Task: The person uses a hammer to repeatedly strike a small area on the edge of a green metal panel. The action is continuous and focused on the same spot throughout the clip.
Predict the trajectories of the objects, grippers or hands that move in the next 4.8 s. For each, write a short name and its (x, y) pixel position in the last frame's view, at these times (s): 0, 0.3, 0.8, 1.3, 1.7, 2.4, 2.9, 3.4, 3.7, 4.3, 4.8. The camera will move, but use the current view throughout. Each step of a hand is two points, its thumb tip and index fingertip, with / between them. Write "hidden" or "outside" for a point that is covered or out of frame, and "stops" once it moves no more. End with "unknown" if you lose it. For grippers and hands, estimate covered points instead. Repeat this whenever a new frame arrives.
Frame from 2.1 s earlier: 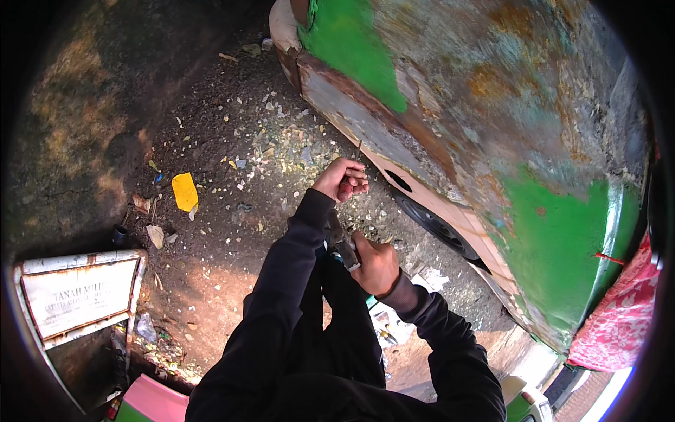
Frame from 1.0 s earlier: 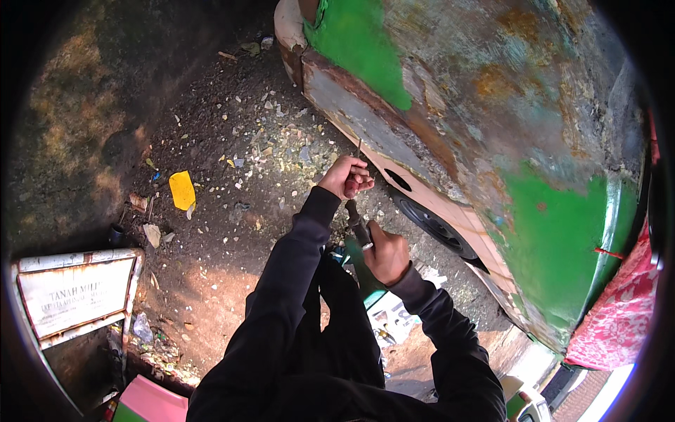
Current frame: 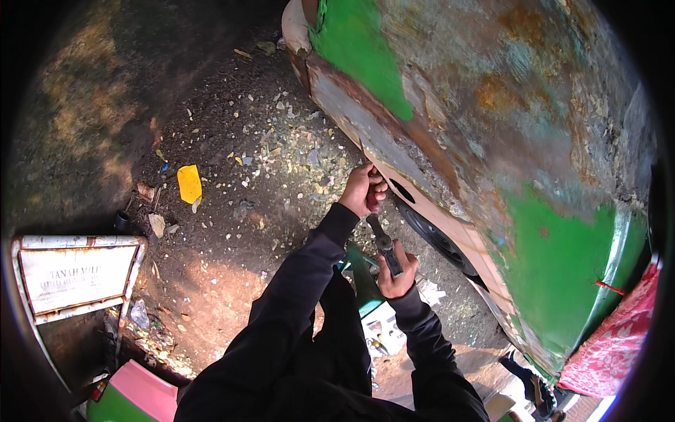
dark metal hammer: (385, 247) (398, 243) (406, 244) (373, 273) (378, 245) (386, 249) (370, 245) (365, 248) (356, 279) (374, 243) (354, 281)
red-handled screwdriver: (370, 178) (371, 174) (370, 176) (362, 174) (366, 174) (360, 173) (355, 169) (359, 174) (360, 175) (364, 178) (357, 174)
left hand: (373, 161)/(375, 172) (371, 158)/(374, 167) (373, 162)/(374, 171) (370, 163)/(368, 172) (370, 159)/(370, 169) (367, 164)/(366, 173) (363, 159)/(360, 167) (370, 165)/(366, 174) (370, 163)/(365, 172) (371, 170)/(367, 177) (367, 165)/(362, 173)
right hand: (380, 255)/(386, 249) (392, 250)/(393, 246) (397, 251)/(392, 251) (371, 262)/(376, 248) (381, 257)/(383, 239) (379, 261)/(386, 250) (376, 260)/(378, 243) (366, 259)/(369, 251) (359, 262)/(362, 253) (375, 254)/(379, 247) (356, 260)/(361, 251)

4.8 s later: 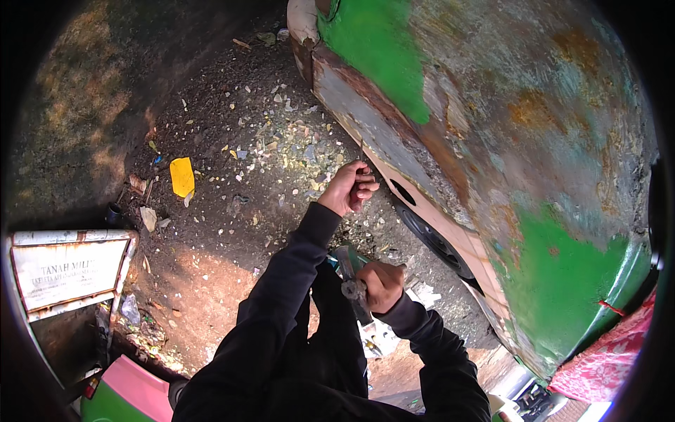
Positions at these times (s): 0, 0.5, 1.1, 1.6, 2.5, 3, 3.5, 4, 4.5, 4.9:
dark metal hammer: (353, 288) (370, 263) (383, 261) (364, 227) (372, 241) (379, 237) (368, 264) (371, 227) (381, 226) (370, 216)
left hand: (368, 166)/(363, 174) (372, 161)/(367, 170) (375, 167)/(366, 175) (371, 159)/(365, 167) (374, 157)/(368, 165) (372, 167)/(368, 175) (375, 164)/(370, 171) (373, 156)/(367, 163) (374, 158)/(365, 165) (367, 155)/(356, 161)
right hand: (356, 266)/(362, 257) (370, 254)/(377, 248) (388, 274)/(387, 262) (369, 247)/(376, 243) (372, 245)/(381, 240) (380, 259)/(385, 240) (368, 253)/(375, 246) (370, 242)/(379, 231) (379, 240)/(390, 227) (376, 240)/(386, 227)

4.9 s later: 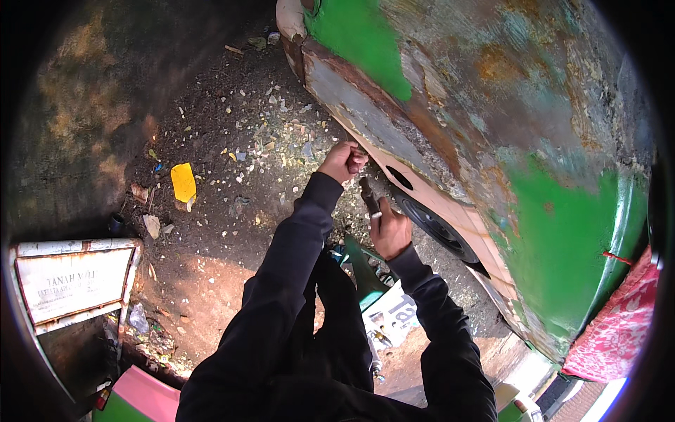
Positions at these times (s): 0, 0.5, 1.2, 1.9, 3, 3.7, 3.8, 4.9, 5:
dark metal hammer: (370, 199) (394, 225) (394, 233) (388, 221) (370, 199) (391, 231) (390, 234) (445, 282) (448, 280)
red-handled screwdriver: (351, 153) (359, 164) (361, 164) (374, 169) (357, 156) (356, 170) (356, 171) (337, 257) (341, 254)
left hand: (363, 143)/(353, 150) (370, 153)/(362, 160) (371, 152)/(365, 157) (374, 154)/(372, 158) (366, 140)/(355, 145) (368, 160)/(356, 166) (368, 160)/(356, 166) (344, 246)/(354, 248) (347, 247)/(362, 249)
right hand: (377, 222)/(386, 209) (387, 239)/(395, 223) (389, 236)/(395, 224) (385, 235)/(390, 225) (377, 218)/(385, 211) (391, 247)/(396, 234) (390, 248)/(396, 237) (442, 296)/(435, 293) (445, 294)/(439, 290)

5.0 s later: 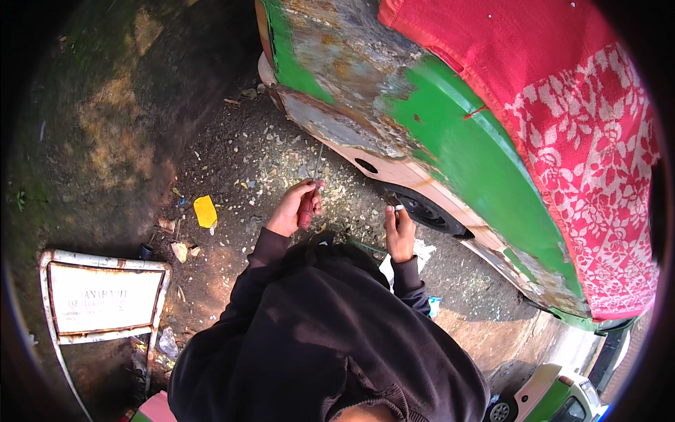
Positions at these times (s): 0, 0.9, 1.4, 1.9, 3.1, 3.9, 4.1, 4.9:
dark metal hammer: (392, 202) (391, 215) (401, 217) (409, 203) (427, 212) (455, 232) (431, 205) (466, 228)
red-handled screwdriver: (311, 192) (308, 178) (339, 185) (373, 178) (389, 176) (397, 176) (399, 177) (407, 179)
left hand: (314, 187)/(323, 188) (312, 172)/(318, 177) (345, 179)/(350, 186) (377, 171)/(380, 176) (395, 170)/(392, 176) (402, 169)/(404, 176) (403, 168)/(404, 176) (407, 171)/(407, 176)
right hand: (390, 209)/(391, 214) (386, 222)/(380, 231) (397, 223)/(392, 232) (407, 213)/(405, 220) (421, 218)/(415, 217) (443, 226)/(429, 228) (427, 212)/(421, 214) (456, 218)/(440, 222)

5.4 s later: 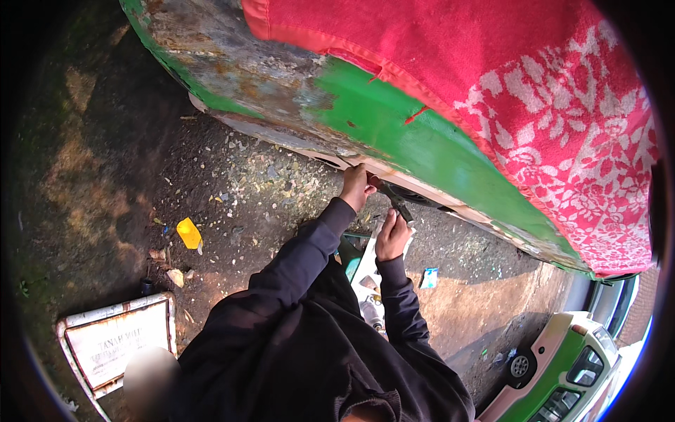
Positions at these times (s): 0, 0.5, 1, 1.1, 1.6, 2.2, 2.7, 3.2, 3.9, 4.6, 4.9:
dark metal hammer: (398, 203) (419, 215) (407, 214) (404, 214) (378, 202) (366, 208) (380, 215) (381, 212) (370, 194) (394, 217) (367, 209)
red-handled screwdriver: (367, 177) (351, 174) (347, 182) (348, 181) (348, 174) (345, 180) (341, 180) (354, 178) (354, 172) (343, 179) (349, 178)
left hand: (365, 165)/(368, 174) (352, 163)/(355, 172) (351, 171)/(350, 178) (351, 169)/(349, 177) (349, 158)/(346, 166) (347, 166)/(344, 177) (342, 164)/(344, 171) (354, 161)/(348, 170) (355, 158)/(350, 166) (348, 164)/(340, 170) (353, 164)/(345, 169)
right hand: (396, 214)/(391, 218) (414, 220)/(399, 224) (403, 221)/(390, 228) (402, 222)/(389, 229) (375, 211)/(372, 210) (366, 219)/(362, 226) (373, 223)/(367, 229) (378, 221)/(373, 221) (367, 213)/(370, 216) (386, 226)/(375, 232) (363, 219)/(362, 221)

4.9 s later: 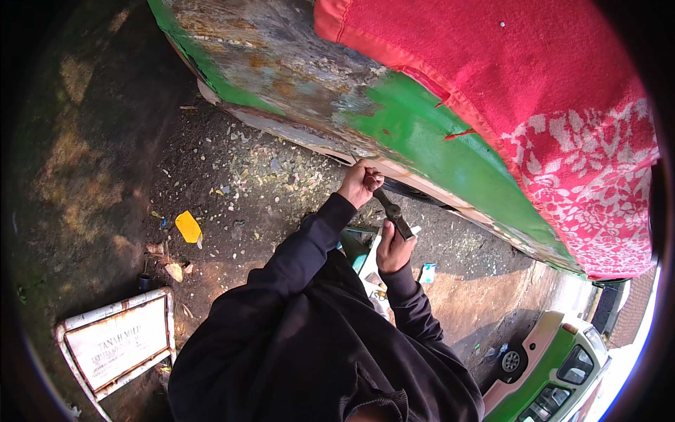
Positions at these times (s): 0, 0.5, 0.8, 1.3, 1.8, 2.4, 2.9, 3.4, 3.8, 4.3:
dark metal hammer: (393, 213) (447, 254) (424, 214) (420, 208) (430, 214) (429, 226) (435, 240) (413, 213) (412, 219) (430, 243)
right hand: (390, 224)/(387, 225) (429, 252)/(416, 243) (417, 219)/(414, 215) (417, 229)/(403, 232) (426, 234)/(407, 239) (423, 244)/(404, 240) (427, 258)/(407, 253) (413, 231)/(393, 241) (411, 239)/(395, 245) (415, 259)/(400, 250)

